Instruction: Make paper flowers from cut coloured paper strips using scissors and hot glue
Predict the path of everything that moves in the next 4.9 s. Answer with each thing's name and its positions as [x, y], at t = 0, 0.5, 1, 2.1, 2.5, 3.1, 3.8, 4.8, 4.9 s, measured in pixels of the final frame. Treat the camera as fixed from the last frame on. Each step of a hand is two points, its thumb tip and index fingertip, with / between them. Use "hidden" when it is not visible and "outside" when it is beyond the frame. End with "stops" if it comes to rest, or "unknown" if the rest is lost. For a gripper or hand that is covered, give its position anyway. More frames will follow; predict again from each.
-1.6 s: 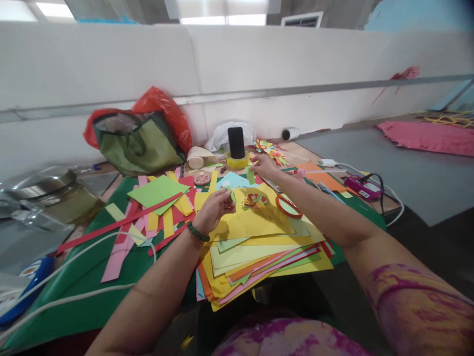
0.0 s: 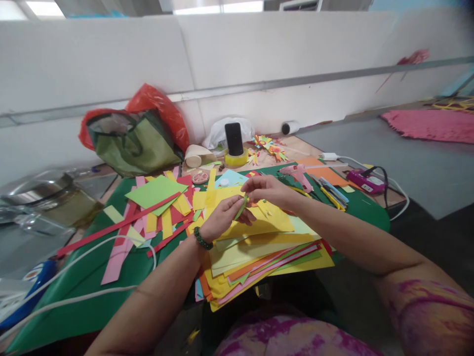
pink hot glue gun: [297, 173] [297, 173] [297, 173] hidden hidden [271, 196] stops
green paper leaf: [241, 209] [243, 206] [248, 201] hidden hidden hidden hidden hidden hidden
green paper leaf: [242, 207] [244, 204] [248, 199] hidden hidden hidden hidden hidden hidden
left hand: [250, 198]/[251, 208] [252, 199]/[246, 206] [255, 206]/[249, 209] [249, 219]/[249, 222] [251, 221]/[250, 226] [245, 217]/[247, 221] stops

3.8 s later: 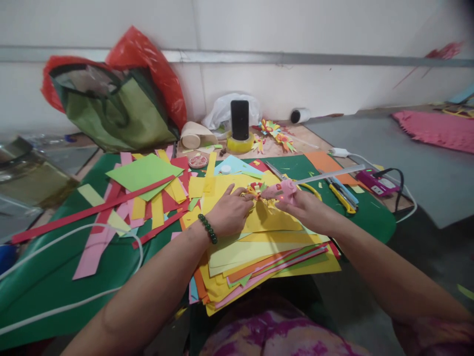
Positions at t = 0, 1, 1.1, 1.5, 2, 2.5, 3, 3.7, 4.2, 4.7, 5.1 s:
pink hot glue gun: [284, 191] [287, 190] [283, 190] [325, 171] [307, 173] stops
green paper leaf: hidden hidden hidden hidden [244, 194] [250, 200] [250, 201] [250, 205] [250, 200] stops
left hand: [248, 211]/[251, 215] [248, 212]/[251, 215] [248, 212]/[251, 214] [247, 211]/[250, 214] [249, 192]/[239, 203] [256, 198]/[245, 206] [243, 194]/[241, 198] [241, 208]/[249, 202] [249, 209]/[246, 206] [250, 210]/[249, 198] [249, 208]/[246, 200]
right hand: [274, 201]/[261, 197] [275, 201]/[268, 205] [274, 202]/[267, 206] [307, 178]/[315, 194] [299, 172]/[307, 187] [278, 189]/[280, 190] [250, 193]/[251, 186] [251, 190]/[250, 187] [251, 184]/[252, 178] [251, 185]/[251, 181] [252, 187]/[251, 183]

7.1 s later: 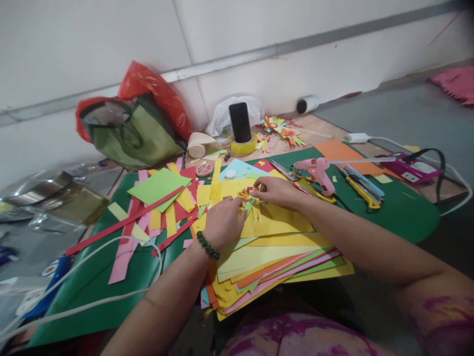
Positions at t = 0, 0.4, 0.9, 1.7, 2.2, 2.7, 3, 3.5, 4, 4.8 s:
multicoloured paper flower: [249, 195] [248, 195] [246, 193] [238, 183] [239, 185] [241, 184] [245, 186] [245, 189] [247, 186] [240, 178]
green paper leaf: [250, 205] [253, 203] [247, 209] [241, 186] [241, 187] [244, 190] [245, 191] [253, 201] [253, 197] [241, 183]
left hand: [243, 210]/[242, 209] [246, 206]/[235, 192] [249, 196]/[247, 194] [238, 184]/[239, 185] [241, 185]/[242, 186] [240, 187]/[245, 183] [247, 192]/[250, 191] [250, 199]/[248, 189] [250, 191]/[251, 190] [237, 181]/[236, 181]
right hand: [250, 191]/[255, 191] [251, 191]/[255, 191] [246, 182]/[250, 183] [245, 191]/[250, 188] [246, 192]/[250, 191] [250, 182]/[258, 183] [247, 194]/[245, 178] [248, 196]/[245, 181] [247, 190]/[247, 177] [245, 186]/[254, 170]

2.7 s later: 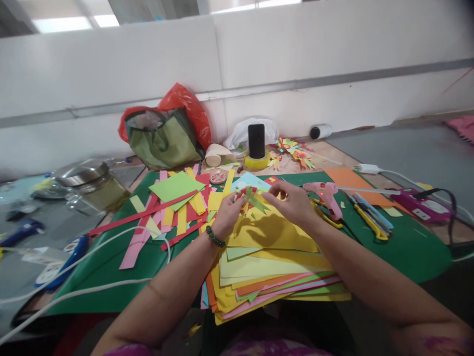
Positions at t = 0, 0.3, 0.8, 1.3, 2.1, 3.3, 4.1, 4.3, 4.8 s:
multicoloured paper flower: [252, 195] [256, 198] [255, 200] [258, 198] [252, 190] [259, 193] [259, 197] [258, 199] [262, 198]
green paper leaf: [255, 201] [255, 202] [262, 212] [262, 208] [252, 194] [263, 206] [261, 211] [260, 213] [262, 214]
left hand: [252, 197]/[256, 194] [258, 202]/[260, 202] [259, 210]/[258, 201] [261, 202]/[261, 202] [249, 192]/[248, 191] [253, 189]/[255, 190] [261, 198]/[259, 198] [262, 201]/[257, 201] [261, 198]/[255, 201]
right hand: [261, 194]/[268, 197] [257, 205]/[256, 190] [257, 207]/[256, 193] [258, 202]/[258, 189] [256, 197]/[265, 184] [265, 198]/[264, 181] [260, 203]/[259, 183] [258, 207]/[256, 186] [257, 211]/[253, 190]

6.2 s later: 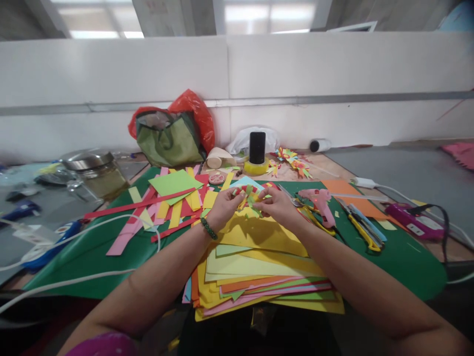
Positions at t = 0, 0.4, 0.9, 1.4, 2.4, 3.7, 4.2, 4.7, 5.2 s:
green paper leaf: [252, 201] [251, 201] [252, 199] [252, 204] [251, 203] [250, 210] stops
right hand: [249, 205]/[260, 200] [249, 208]/[260, 201] [251, 206]/[265, 199] [251, 207]/[261, 203] [249, 206]/[263, 208] [247, 212]/[248, 202] [248, 212]/[249, 198] [250, 206]/[252, 192] [256, 198]/[256, 190]

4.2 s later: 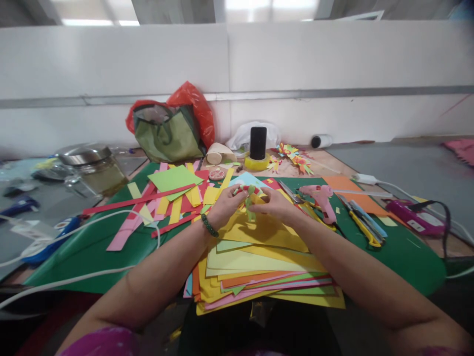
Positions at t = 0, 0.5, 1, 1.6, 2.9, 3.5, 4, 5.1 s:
right hand: [249, 208]/[250, 194] [251, 202]/[253, 188] [257, 194]/[257, 186] [256, 195]/[256, 187] [253, 196]/[256, 182] [254, 194]/[256, 182] [256, 195]/[257, 181] [262, 192]/[262, 176]

